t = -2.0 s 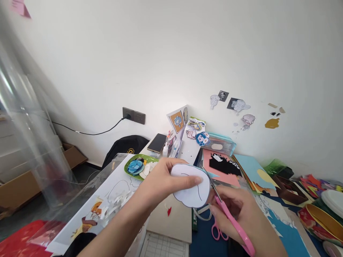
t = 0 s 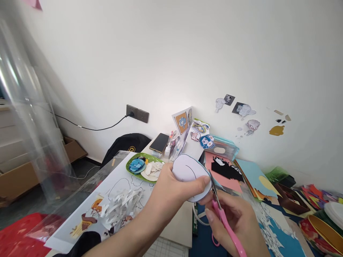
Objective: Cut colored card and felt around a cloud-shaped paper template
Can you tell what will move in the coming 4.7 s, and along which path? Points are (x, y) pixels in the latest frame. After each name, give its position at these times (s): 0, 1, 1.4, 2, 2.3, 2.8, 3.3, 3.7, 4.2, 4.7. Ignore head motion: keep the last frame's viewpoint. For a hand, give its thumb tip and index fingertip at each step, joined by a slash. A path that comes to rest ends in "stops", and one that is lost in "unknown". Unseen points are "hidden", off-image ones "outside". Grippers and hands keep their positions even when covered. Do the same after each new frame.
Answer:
cloud-shaped paper template on blue card: (192, 178) (193, 178) (192, 181) (194, 185) stops
left hand: (214, 183)/(203, 185) (212, 180)/(203, 181) (213, 182)/(205, 187) (211, 183)/(207, 190) (211, 185)/(207, 190) (214, 189)/(213, 192) (211, 182)/(202, 189) (212, 186)/(203, 191) (212, 186)/(210, 197) (212, 181)/(202, 184)
right hand: (204, 214)/(199, 208) (205, 215)/(204, 215) (206, 221)/(207, 214) (204, 223)/(204, 213) (206, 221)/(205, 215) (206, 219)/(205, 218) (206, 224)/(207, 218) (206, 224)/(207, 215) (206, 220)/(206, 218) (207, 220)/(205, 220)

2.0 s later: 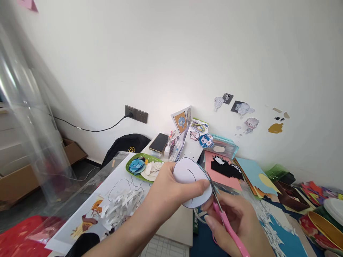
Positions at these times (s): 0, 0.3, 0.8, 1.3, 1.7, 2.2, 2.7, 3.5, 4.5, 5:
pink-handled scissors: (223, 215) (223, 214) (223, 214) (224, 215) (225, 215) (224, 215) (222, 213) (222, 214) (222, 210) (218, 208)
cloud-shaped paper template on blue card: (192, 183) (193, 183) (193, 184) (192, 185) (193, 186) (194, 187) (194, 185) (195, 189) (199, 190) (183, 169)
left hand: (209, 182)/(205, 188) (209, 184)/(206, 188) (212, 187)/(211, 191) (209, 181)/(200, 187) (210, 185)/(202, 189) (210, 185)/(208, 196) (210, 180)/(201, 183) (208, 181)/(197, 186) (214, 185)/(207, 189) (194, 157)/(193, 162)
right hand: (203, 221)/(203, 212) (205, 219)/(205, 213) (205, 218)/(205, 216) (205, 222)/(206, 216) (205, 222)/(206, 214) (205, 218)/(206, 216) (206, 219)/(204, 219) (205, 221)/(199, 207) (204, 211)/(215, 220) (202, 211)/(204, 208)

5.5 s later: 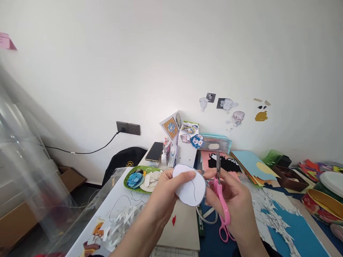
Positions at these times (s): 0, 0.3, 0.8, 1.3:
pink-handled scissors: (220, 189) (222, 189) (225, 190) (222, 207)
cloud-shaped paper template on blue card: (189, 185) (191, 186) (179, 172) (184, 180)
left hand: (196, 170)/(196, 182) (197, 172)/(200, 175) (181, 165)/(181, 167) (182, 172)/(180, 170)
right hand: (200, 188)/(203, 179) (204, 182)/(207, 180) (210, 187)/(214, 187) (210, 195)/(210, 197)

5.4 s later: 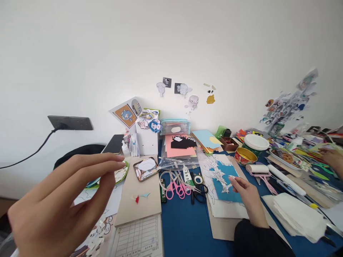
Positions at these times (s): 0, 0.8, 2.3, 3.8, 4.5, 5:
pink-handled scissors: hidden hidden (172, 186) (166, 159) (162, 152) (159, 154)
small printed white paper strip: hidden (159, 179) (147, 165) (147, 161) (144, 160) (124, 144)
left hand: (117, 175)/(124, 172) (155, 179)/(156, 179) (149, 169)/(149, 176) (138, 160)/(141, 167) (137, 163)/(135, 168) (120, 152)/(123, 156)
right hand: (230, 177)/(230, 179) (166, 172)/(163, 177) (170, 192)/(168, 183) (152, 162)/(159, 158) (148, 159)/(155, 154) (146, 159)/(149, 159)

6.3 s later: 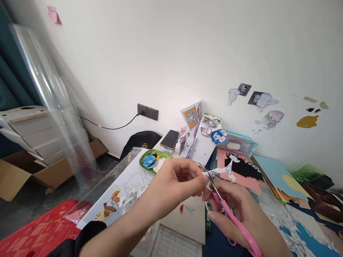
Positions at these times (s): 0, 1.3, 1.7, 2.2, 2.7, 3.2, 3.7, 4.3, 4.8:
pink-handled scissors: (225, 206) (226, 210) (225, 201) (227, 201) (227, 204) (223, 198) (234, 211) stops
small printed white paper strip: (221, 172) (216, 184) (220, 176) (222, 175) (221, 178) (216, 177) (208, 176) (209, 179) hidden
left hand: (213, 183)/(206, 185) (206, 187)/(202, 193) (212, 175)/(206, 179) (212, 170)/(208, 179) (210, 172)/(205, 181) (208, 164)/(206, 174) (202, 162)/(197, 171) (208, 166)/(202, 175) (217, 184)/(208, 185)
right hand: (207, 211)/(202, 193) (214, 222)/(208, 219) (212, 206)/(209, 202) (213, 204)/(212, 204) (211, 206)/(209, 205) (206, 202)/(207, 200) (216, 223)/(215, 211) (217, 219)/(214, 214) (217, 218)/(213, 215)

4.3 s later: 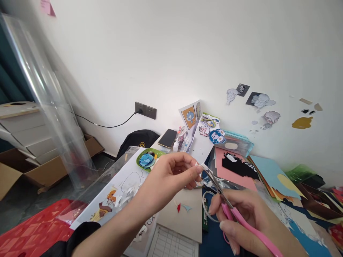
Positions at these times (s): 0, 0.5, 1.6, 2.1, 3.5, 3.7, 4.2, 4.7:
pink-handled scissors: (234, 211) (232, 211) (223, 210) (223, 212) (225, 208) (224, 207) (224, 206) (233, 190)
small printed white paper strip: (207, 178) hidden hidden hidden (206, 180) (205, 178) (205, 176) (214, 179)
left hand: (206, 166)/(200, 175) (216, 184)/(206, 185) (208, 180)/(201, 185) (204, 185)/(199, 188) (207, 171)/(204, 182) (207, 173)/(205, 183) (211, 174)/(206, 182) (212, 170)/(209, 178)
right hand: (215, 219)/(212, 213) (215, 218)/(210, 214) (211, 217)/(204, 212) (210, 219)/(205, 219) (205, 211)/(208, 206) (206, 210)/(205, 207) (206, 207)/(205, 209) (215, 184)/(219, 180)

